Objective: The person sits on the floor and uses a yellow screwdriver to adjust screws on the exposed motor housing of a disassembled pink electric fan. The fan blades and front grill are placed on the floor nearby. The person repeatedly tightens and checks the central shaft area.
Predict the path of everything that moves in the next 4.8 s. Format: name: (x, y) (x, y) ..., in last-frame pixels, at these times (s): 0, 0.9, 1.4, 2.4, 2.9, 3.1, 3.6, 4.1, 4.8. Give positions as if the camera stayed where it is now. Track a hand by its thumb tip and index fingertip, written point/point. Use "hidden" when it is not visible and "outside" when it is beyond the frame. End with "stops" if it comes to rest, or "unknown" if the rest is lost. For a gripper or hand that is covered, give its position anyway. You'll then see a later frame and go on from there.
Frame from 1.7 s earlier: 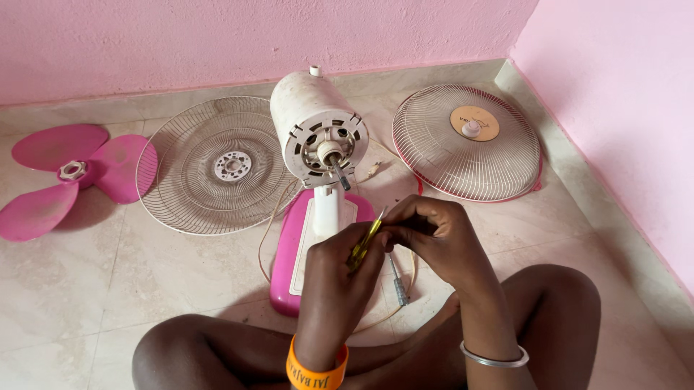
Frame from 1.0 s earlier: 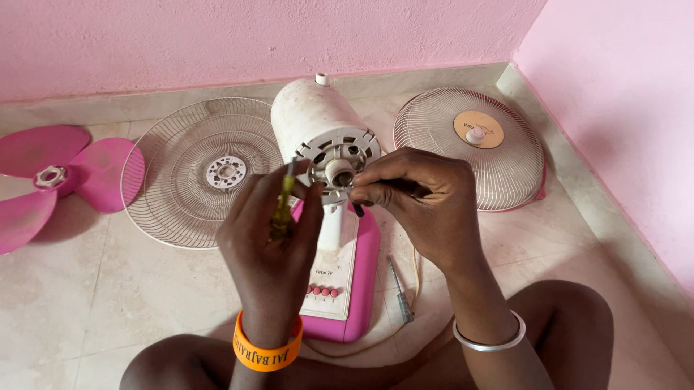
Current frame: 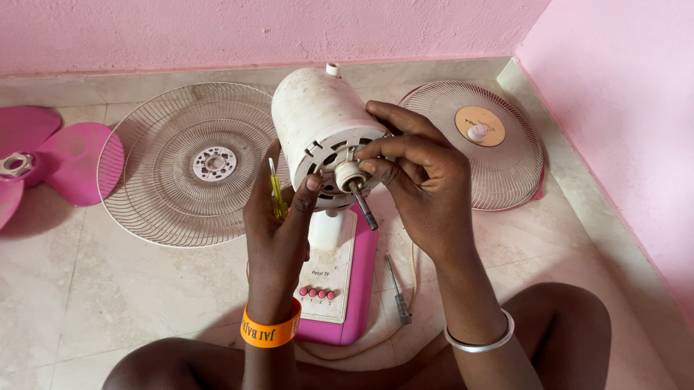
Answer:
yellow screwdriver: (276, 195) (282, 196) (280, 198) (282, 198) (282, 197) (280, 198) (282, 196) (260, 202) (289, 270)
fan body with white motor housing and pink base: (331, 149) (329, 149) (327, 151) (322, 154) (319, 155) (315, 154) (315, 156) (312, 159) (310, 160)
small metal screw: (354, 157) (350, 155) (358, 152) (345, 156) (345, 154) (343, 153) (340, 156) hidden hidden
left hand: (311, 177)/(287, 140) (305, 178)/(294, 141) (313, 181)/(292, 145) (310, 178)/(302, 151) (313, 179)/(297, 148) (310, 180)/(294, 147) (314, 184)/(294, 146) (306, 200)/(277, 160) (246, 238)/(305, 224)
right hand: (363, 166)/(363, 151) (361, 156)/(359, 147) (369, 152)/(363, 146) (351, 155)/(355, 146) (350, 151)/(353, 112) (348, 150)/(352, 111) (348, 151)/(338, 115) (368, 155)/(353, 153) (373, 283)/(379, 257)

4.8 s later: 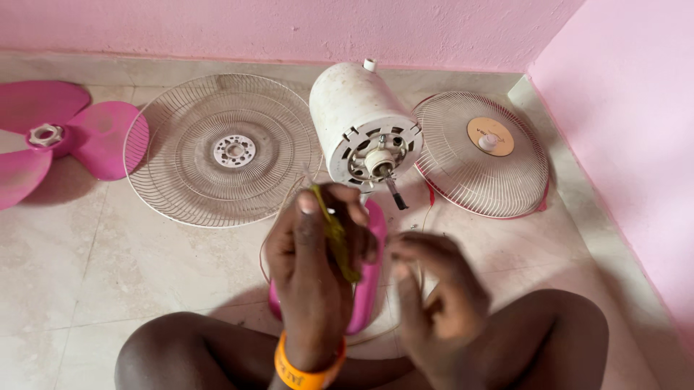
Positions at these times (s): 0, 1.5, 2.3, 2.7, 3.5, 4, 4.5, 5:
yellow screwdriver: (336, 236) (450, 180) (452, 205) (457, 189) (449, 187) stops
fan body with white motor housing and pink base: (364, 136) (390, 119) (399, 114) (405, 125) (406, 135) stops
left hand: (300, 203)/(352, 196) (394, 142)/(391, 109) (408, 139)/(398, 106) (411, 141)/(402, 109) (406, 146)/(402, 107) (403, 149)/(402, 107) (404, 151)/(400, 108) (410, 150)/(403, 110)
right hand: (405, 259)/(413, 234) (463, 202)/(478, 178) (467, 224)/(482, 208) (468, 213)/(481, 195) (452, 211)/(469, 196) stops

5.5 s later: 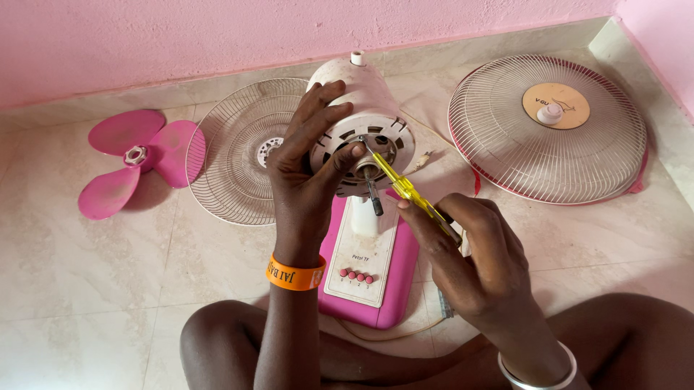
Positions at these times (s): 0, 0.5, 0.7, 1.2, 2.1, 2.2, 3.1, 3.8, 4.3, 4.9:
yellow screwdriver: (407, 192) (403, 194) (402, 195) (399, 196) (389, 189) (391, 189) stops
right hand: (439, 216)/(406, 195) (421, 212)/(403, 195) (421, 214)/(403, 197) (425, 225)/(400, 194) (386, 214)/(402, 185) (389, 212)/(406, 187) (398, 219)/(407, 190) (400, 219)/(403, 191) (401, 220)/(400, 191) (402, 214)/(402, 190)

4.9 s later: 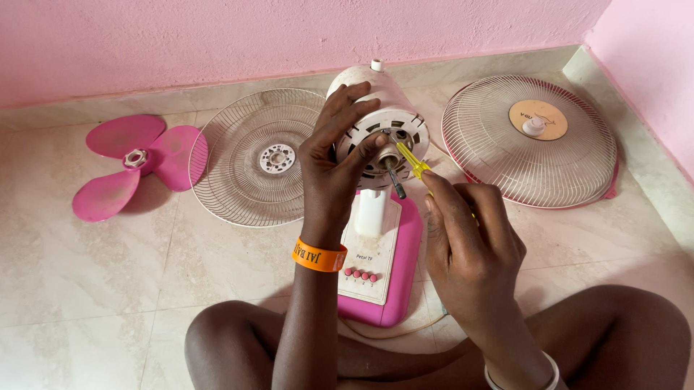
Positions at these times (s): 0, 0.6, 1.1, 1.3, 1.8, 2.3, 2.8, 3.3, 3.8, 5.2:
yellow screwdriver: (420, 169) (420, 169) (415, 169) (414, 168) (413, 170) (415, 169) (415, 168) (416, 170) (413, 171) (403, 181)
right hand: (427, 197)/(430, 173) (435, 198)/(427, 174) (419, 199)/(424, 172) (424, 204)/(425, 175) (421, 208)/(417, 177) (427, 203)/(421, 175) (425, 204)/(420, 175) (422, 199)/(426, 172) (420, 201)/(423, 173) (403, 200)/(409, 175)

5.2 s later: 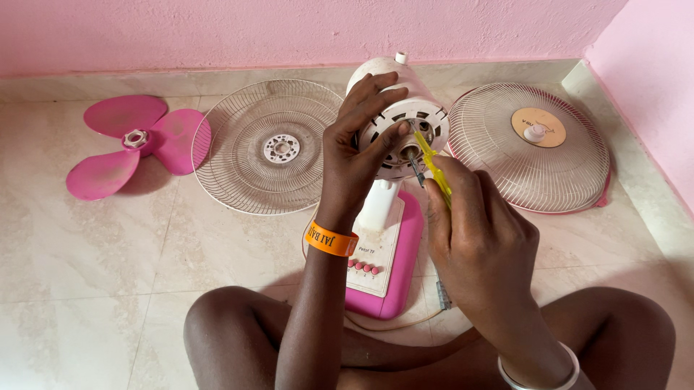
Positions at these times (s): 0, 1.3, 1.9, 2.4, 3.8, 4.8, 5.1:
yellow screwdriver: (434, 166) (441, 168) (441, 166) (438, 169) (470, 177) (426, 145) (465, 146)
left hand: (410, 130)/(406, 94) (410, 133)/(406, 93) (406, 130)/(400, 92) (404, 129)/(400, 92) (405, 129)/(401, 93) (408, 124)/(408, 88) (395, 158)/(367, 96)
right hand: (431, 185)/(441, 160) (435, 181)/(450, 159) (438, 183)/(451, 158) (428, 179)/(449, 165) (461, 178)/(476, 183) (423, 135)/(406, 110) (442, 120)/(445, 110)

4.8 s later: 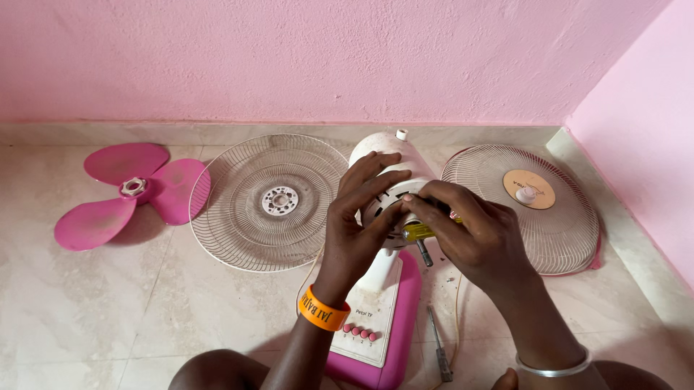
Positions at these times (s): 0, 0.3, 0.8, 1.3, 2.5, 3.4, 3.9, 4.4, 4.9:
yellow screwdriver: (425, 230) (463, 233) (484, 252) (481, 257) (481, 260) (508, 263) (516, 271) (517, 226) (492, 194)
fan body with white motor housing and pink base: (393, 195) (396, 197) (403, 195) (406, 191) (406, 191) (405, 190) (402, 190) (402, 191) (401, 195)
small metal screw: hidden hidden hidden hidden hidden hidden (455, 237) (455, 197) (455, 159)
left hand: (407, 207)/(407, 175) (394, 238)/(367, 177) (393, 257)/(352, 185) (392, 250)/(352, 188) (393, 247)/(354, 190) (390, 248)/(352, 190) (386, 246)/(349, 191) (384, 245)/(349, 190) (391, 253)/(350, 185)
right hand: (421, 217)/(405, 196) (440, 205)/(443, 198) (448, 242)/(443, 233) (444, 243)/(437, 232) (446, 239)/(441, 230) (456, 241)/(464, 240) (460, 242)/(465, 234) (461, 196)/(469, 194) (459, 165)/(460, 164)

